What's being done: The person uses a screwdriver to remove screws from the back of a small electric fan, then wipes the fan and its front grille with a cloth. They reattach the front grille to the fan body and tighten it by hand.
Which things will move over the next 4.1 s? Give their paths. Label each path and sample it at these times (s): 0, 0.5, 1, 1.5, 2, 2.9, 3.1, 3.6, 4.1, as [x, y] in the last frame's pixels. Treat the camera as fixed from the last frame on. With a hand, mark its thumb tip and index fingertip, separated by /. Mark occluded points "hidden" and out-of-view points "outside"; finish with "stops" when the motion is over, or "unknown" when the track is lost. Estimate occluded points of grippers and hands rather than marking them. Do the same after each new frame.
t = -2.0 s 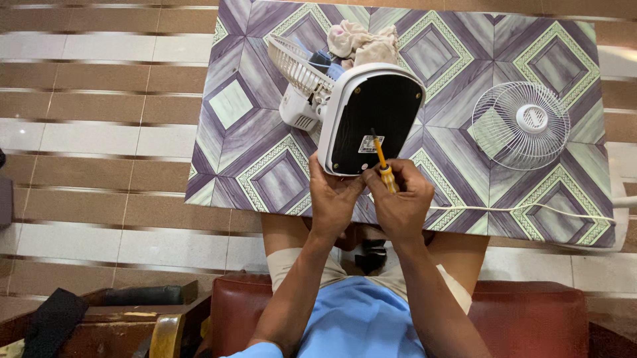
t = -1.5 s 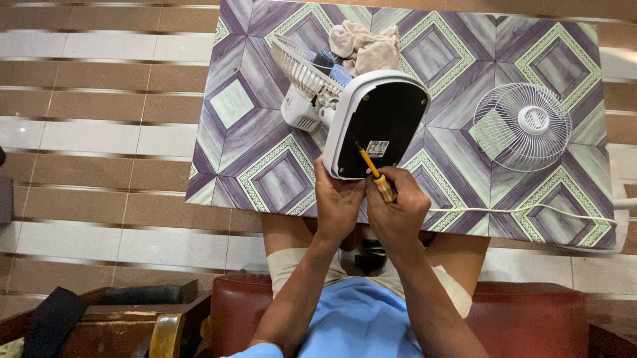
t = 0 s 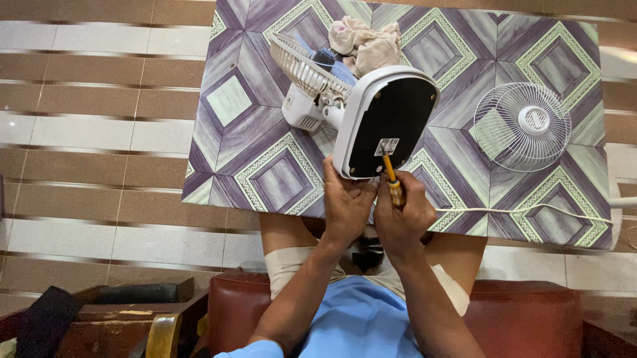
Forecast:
yellow screwdriver: [392, 179] [386, 175] [414, 172] [408, 202] [408, 199] [414, 195] stops
right hand: [383, 176]/[397, 174] [380, 177]/[393, 173] [402, 180]/[408, 171] [402, 212]/[405, 191] [408, 210]/[409, 190] [421, 209]/[432, 208] [421, 206]/[427, 196] [419, 208]/[425, 198] [420, 210]/[427, 206]

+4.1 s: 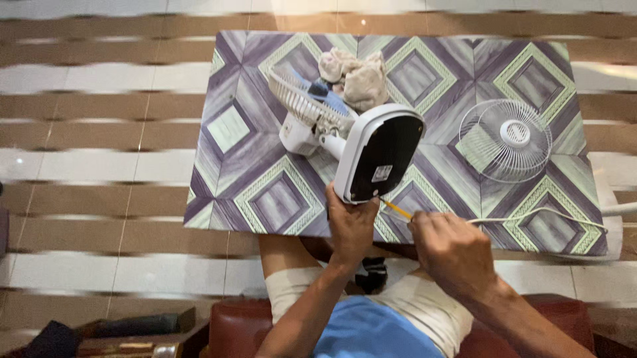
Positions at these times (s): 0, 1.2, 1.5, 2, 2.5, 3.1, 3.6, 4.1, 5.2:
small white electric fan: [349, 140] [352, 141] [353, 142] [355, 144] [352, 146] [352, 143] [331, 121] [335, 133] [340, 149]
yellow screwdriver: [409, 217] [426, 212] [425, 218] [436, 220] [436, 222] [448, 220] [495, 185] [440, 182] [473, 178]
left hand: [377, 198]/[352, 179] [380, 199]/[358, 182] [381, 201]/[358, 183] [383, 200]/[360, 182] [380, 202]/[357, 187] [380, 201]/[359, 185] [331, 166]/[315, 148] [339, 183]/[323, 163] [351, 157]/[348, 152]
right hand: [416, 228]/[422, 224] [414, 231]/[419, 220] [407, 235]/[408, 231] [415, 224]/[416, 222] [410, 230]/[416, 227] [407, 229]/[413, 224] [419, 188]/[429, 179] [393, 187]/[399, 187] [422, 171]/[420, 176]

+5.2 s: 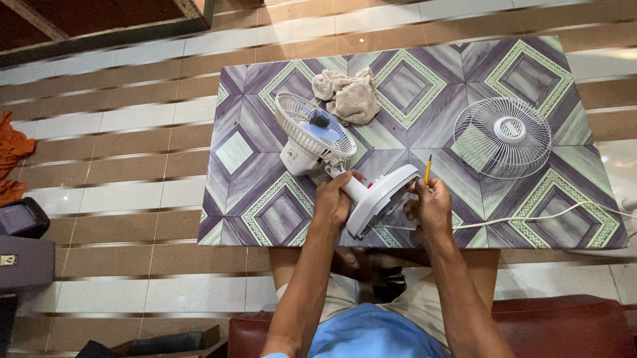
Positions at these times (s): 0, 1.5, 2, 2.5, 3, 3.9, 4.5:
small white electric fan: [338, 166] [350, 115] [320, 132] [334, 159] [365, 117] [393, 109] [399, 113]
yellow screwdriver: [427, 179] [422, 170] [412, 161] [412, 166] stops
beige cloth: [348, 95] [348, 95] [348, 95] [366, 86] [449, 123] [452, 120] [428, 129]
left hand: [349, 173]/[347, 168] [360, 147]/[335, 137] [335, 164]/[316, 153] [347, 187]/[337, 179] [375, 159]/[365, 151] [399, 149]/[391, 139] [390, 155]/[390, 141]
right hand: [419, 180]/[418, 185] [423, 185]/[431, 178] [399, 184]/[403, 181] [350, 113]/[349, 102] [457, 117]/[462, 105] [433, 129]/[454, 116] [422, 134]/[434, 123]

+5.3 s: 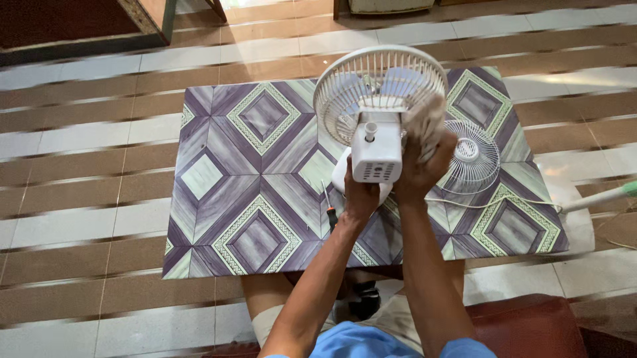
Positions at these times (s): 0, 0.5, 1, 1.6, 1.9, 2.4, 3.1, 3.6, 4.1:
small white electric fan: [376, 134] [382, 129] [379, 131] [386, 117] [384, 115] [387, 117] [381, 121] [386, 128] [378, 128]
beige cloth: [425, 127] [439, 145] [330, 202] [324, 130] [313, 123] [318, 115] [306, 105] [299, 109] [328, 65]
left hand: [370, 176]/[365, 152] [372, 171]/[368, 155] [339, 214]/[337, 195] [349, 126]/[329, 107] [332, 112]/[323, 94] [319, 98]/[325, 91] [291, 79]/[310, 82] [368, 94]/[366, 55] [324, 33]/[324, 35]
right hand: [414, 130]/[425, 139] [433, 156]/[448, 156] [348, 235]/[357, 208] [393, 81]/[431, 44] [391, 83]/[429, 46] [390, 80]/[430, 47] [385, 86]/[427, 49] [384, 93]/[431, 54] [385, 96]/[428, 57]

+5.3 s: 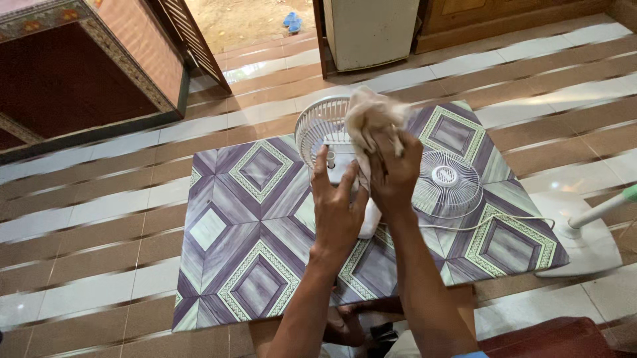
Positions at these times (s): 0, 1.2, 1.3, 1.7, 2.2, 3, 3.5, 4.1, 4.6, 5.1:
small white electric fan: [340, 159] [343, 149] [339, 148] [333, 144] [320, 149] [337, 146] [342, 150] [344, 165] [329, 166] [320, 172]
beige cloth: [374, 124] [388, 200] [396, 187] [391, 168] [372, 110] [384, 192] [382, 199] [377, 206] [405, 160] [390, 188]
left hand: [363, 188]/[356, 162] [364, 186]/[357, 163] [364, 185]/[356, 162] [367, 187]/[357, 163] [365, 188]/[358, 168] [372, 185]/[356, 162] [363, 192]/[335, 166] [342, 209]/[341, 199] [343, 202]/[329, 188] [322, 198]/[313, 186]
right hand: [375, 149]/[382, 128] [371, 192]/[380, 179] [376, 190]/[382, 180] [378, 176]/[382, 169] [347, 139]/[352, 127] [355, 188]/[357, 182] [353, 195]/[352, 195] [363, 212]/[362, 204] [406, 159]/[411, 153] [381, 173]/[382, 163]

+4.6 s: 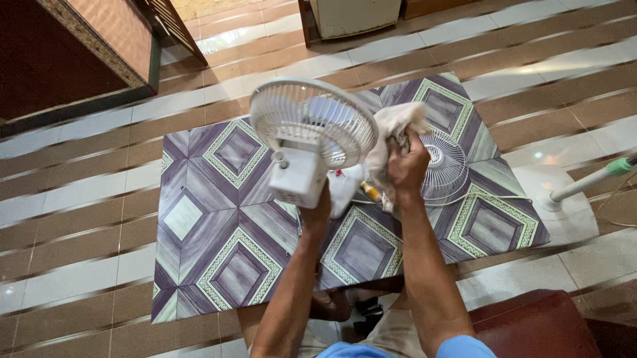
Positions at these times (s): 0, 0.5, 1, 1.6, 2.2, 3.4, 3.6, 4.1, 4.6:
small white electric fan: [311, 149] [303, 155] [311, 160] [331, 173] [328, 163] [311, 141] stops
beige cloth: [393, 139] [379, 169] [385, 195] [410, 172] [410, 172] [407, 163] [379, 169] [368, 194] [368, 194]
round white front grille: [434, 165] [434, 165] [434, 165] [434, 165] [434, 165] [434, 165] [434, 165] [431, 157] [430, 152]
left hand: [330, 184]/[315, 170] [309, 181]/[298, 168] [318, 180]/[310, 167] [333, 189]/[333, 175] [330, 179]/[325, 160] [329, 201]/[326, 194] [362, 200]/[359, 192] [403, 145]/[389, 134] [418, 163]/[408, 146]
right hand: [395, 138]/[400, 131] [369, 154]/[370, 143] [345, 205]/[346, 194] [349, 217]/[351, 193] [348, 214]/[360, 192] [397, 170]/[430, 149] [373, 192]/[372, 175] [434, 173]/[471, 166] [423, 180]/[456, 162]

